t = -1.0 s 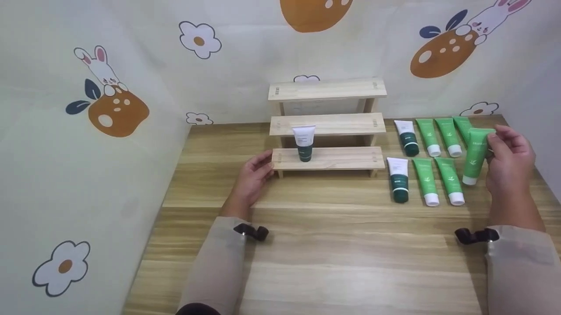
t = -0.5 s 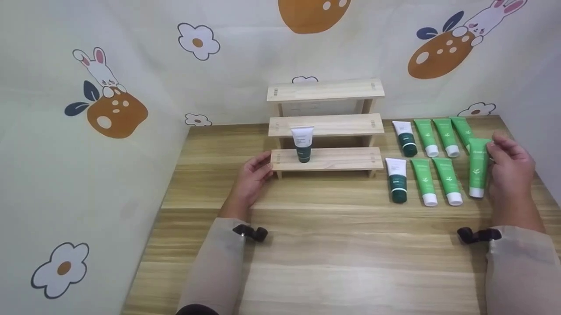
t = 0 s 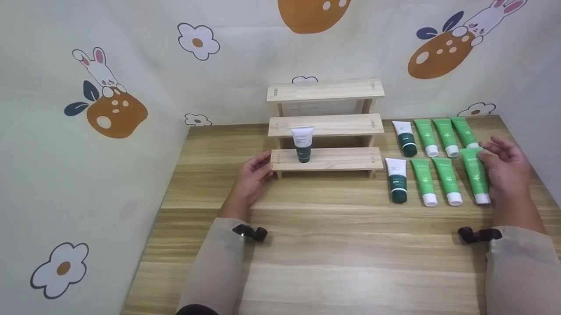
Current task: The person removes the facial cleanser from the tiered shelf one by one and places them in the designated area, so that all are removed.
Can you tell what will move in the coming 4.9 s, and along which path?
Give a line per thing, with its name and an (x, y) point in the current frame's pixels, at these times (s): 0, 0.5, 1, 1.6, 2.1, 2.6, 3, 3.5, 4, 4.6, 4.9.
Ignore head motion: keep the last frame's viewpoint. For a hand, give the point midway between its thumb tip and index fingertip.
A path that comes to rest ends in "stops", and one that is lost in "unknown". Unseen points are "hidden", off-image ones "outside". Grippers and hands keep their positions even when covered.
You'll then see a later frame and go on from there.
white and dark green cleanser tube: (302, 144) (302, 144) (302, 144) (302, 144) (302, 144) (302, 144) (302, 144) (302, 144) (303, 144) (313, 145) (324, 146)
right hand: (479, 146) (474, 152) (474, 151) (483, 141) (440, 134) (382, 139) (348, 141) (322, 136) (308, 135) (318, 133) (330, 133)

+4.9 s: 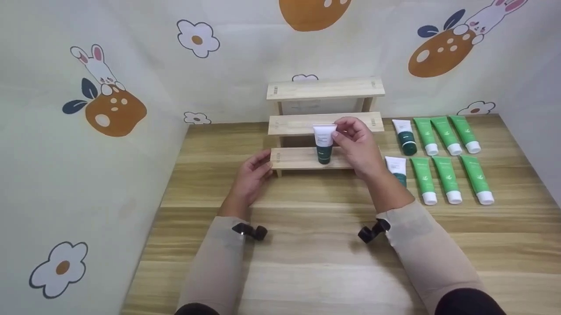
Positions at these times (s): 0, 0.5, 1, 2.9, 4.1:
white and dark green cleanser tube: (324, 144) (348, 145) (392, 142) (518, 161) (498, 171)
right hand: (330, 132) (356, 131) (402, 127) (541, 143) (519, 155)

